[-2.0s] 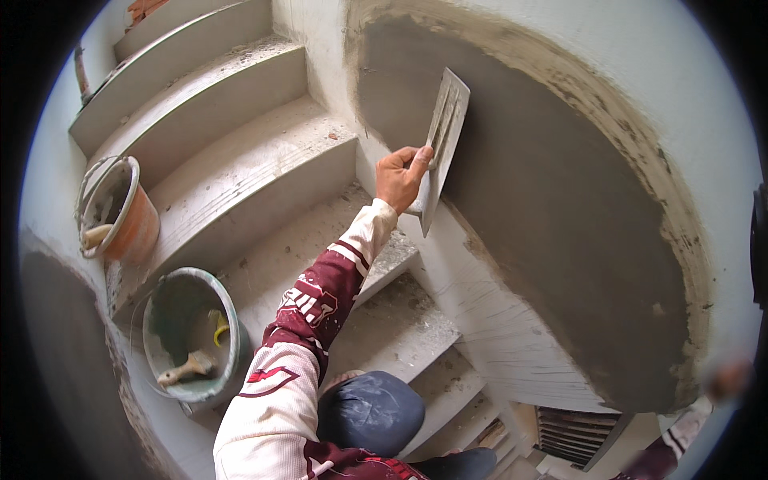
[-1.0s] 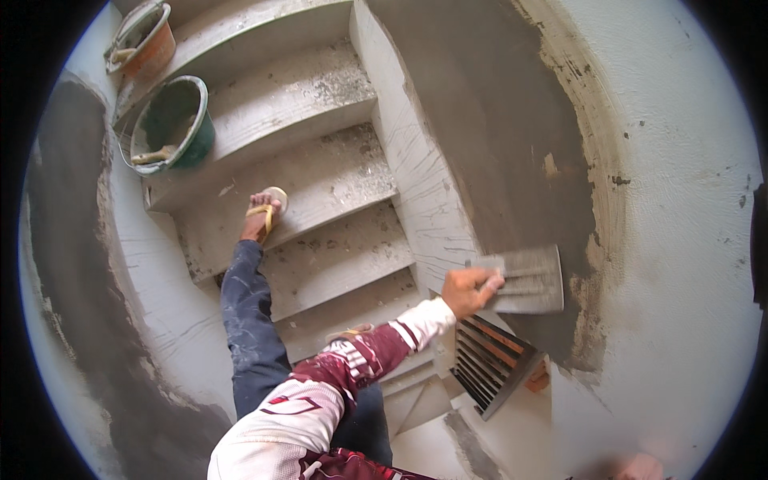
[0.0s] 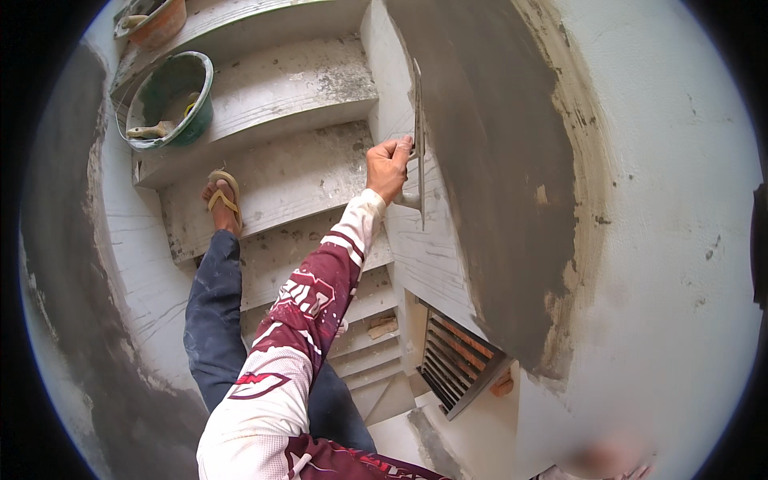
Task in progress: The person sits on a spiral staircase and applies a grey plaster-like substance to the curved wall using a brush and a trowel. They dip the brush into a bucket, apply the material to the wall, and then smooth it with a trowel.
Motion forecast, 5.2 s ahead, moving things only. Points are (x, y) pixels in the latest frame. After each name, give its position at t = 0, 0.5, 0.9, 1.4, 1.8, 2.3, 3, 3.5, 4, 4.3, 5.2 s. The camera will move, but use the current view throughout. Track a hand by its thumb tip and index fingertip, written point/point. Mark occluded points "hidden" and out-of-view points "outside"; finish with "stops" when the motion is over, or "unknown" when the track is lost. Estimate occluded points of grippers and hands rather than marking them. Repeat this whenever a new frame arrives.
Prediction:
rectangular steel finishing trowel: (419, 144) (424, 123) (443, 170) (427, 105) (468, 197) (490, 309) (497, 191) (457, 150) (497, 244) (498, 312) (441, 120)
left hand: (408, 136)/(414, 154) (415, 117)/(414, 139) (424, 174)/(423, 193) (413, 103)/(411, 116) (443, 185)/(432, 198) (471, 297)/(459, 303) (467, 183)/(455, 199) (430, 153)/(425, 166) (470, 228)/(456, 242) (483, 297)/(468, 304) (421, 117)/(417, 129)

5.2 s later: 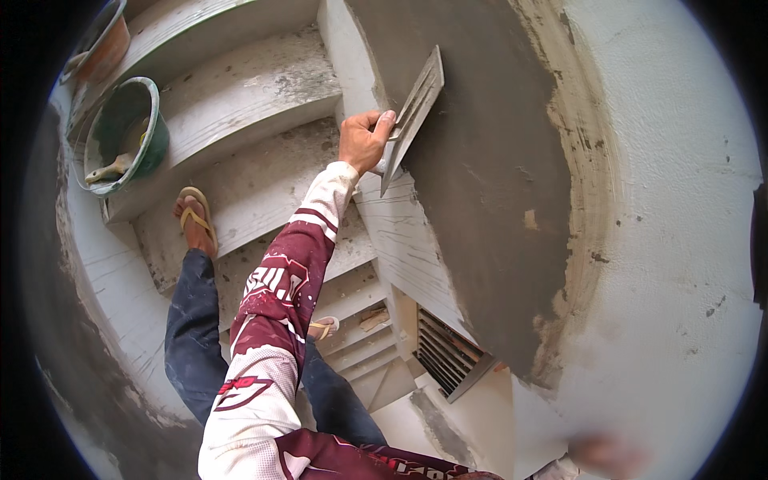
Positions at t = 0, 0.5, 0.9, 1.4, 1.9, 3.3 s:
rectangular steel finishing trowel: (413, 118) (465, 269) (485, 365) (433, 151) (503, 283) (471, 303)
left hand: (391, 116)/(387, 129) (440, 254)/(428, 267) (466, 344)/(458, 347) (404, 154)/(396, 172) (474, 264)/(458, 276) (455, 292)/(447, 298)

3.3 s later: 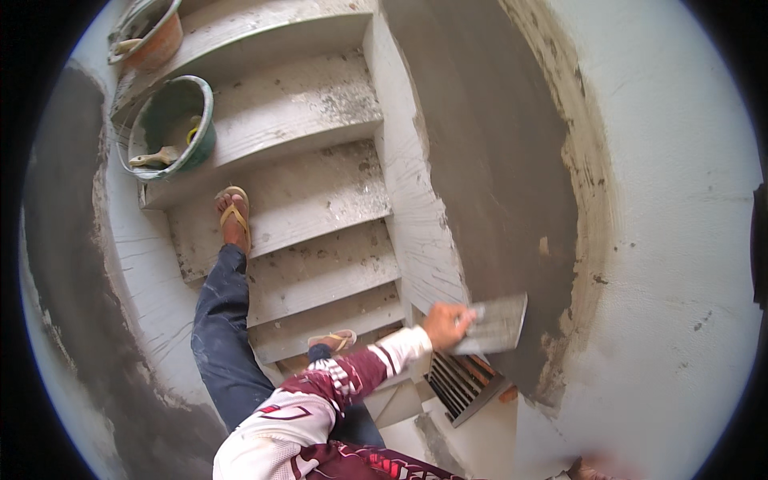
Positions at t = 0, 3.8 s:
rectangular steel finishing trowel: (486, 325) (464, 38)
left hand: (472, 313)/(465, 319) (433, 32)/(430, 43)

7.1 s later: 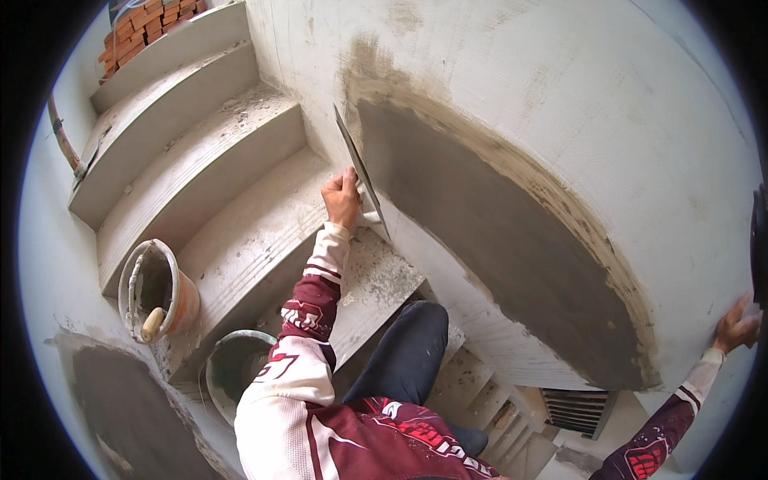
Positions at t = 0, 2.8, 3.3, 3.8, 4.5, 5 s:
rectangular steel finishing trowel: (361, 170) (552, 251) (514, 303) (447, 307) (418, 407) (415, 391)
left hand: (352, 168)/(360, 184) (527, 254)/(517, 264) (510, 304)/(514, 310) (430, 294)/(455, 297) (415, 415)/(428, 395) (402, 398)/(416, 387)

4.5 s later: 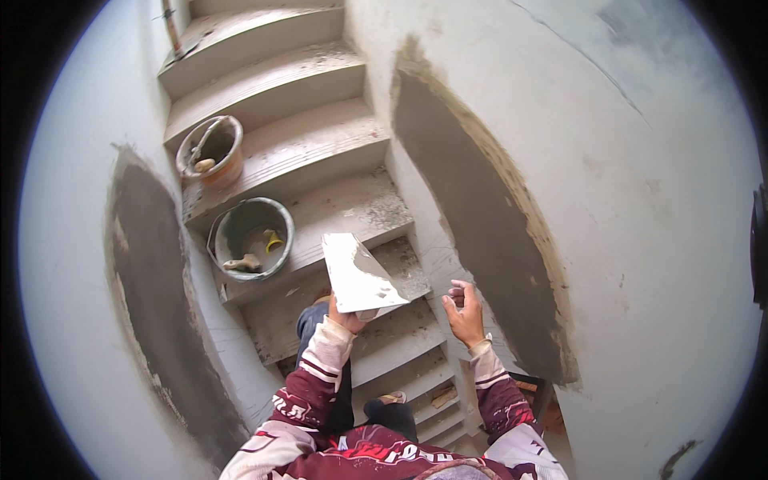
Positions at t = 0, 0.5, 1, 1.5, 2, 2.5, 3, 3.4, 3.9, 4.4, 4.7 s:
rectangular steel finishing trowel: (359, 276) (366, 290) (380, 312) (346, 260) (344, 312) (338, 311) (302, 280) (294, 267) (310, 269) (316, 273) (319, 272)
orange plaster bucket: (211, 154) (211, 154) (211, 154) (251, 129) (350, 194) (333, 209) stops
small pointed trowel with wooden handle: (205, 164) (205, 164) (205, 164) (205, 164) (205, 164) (205, 164) (343, 222) (345, 218) (361, 216) (357, 246) (354, 263)
left hand: (354, 278)/(370, 273) (353, 291)/(368, 290) (367, 270)/(368, 274) (342, 253)/(344, 267) (339, 299)/(338, 310) (333, 297)/(335, 308) (298, 278)/(308, 279) (289, 272)/(296, 267) (302, 267)/(305, 260) (309, 266)/(312, 260) (310, 265)/(314, 259)
right hand: (444, 297)/(452, 282) (329, 226)/(330, 215) (227, 150)/(238, 156) (290, 119)/(285, 126) (383, 205)/(378, 208) (374, 225)/(382, 215) (332, 223)/(343, 229) (350, 240)/(361, 227) (388, 246)/(394, 238) (394, 266)/(395, 261) (386, 281)/(389, 278)

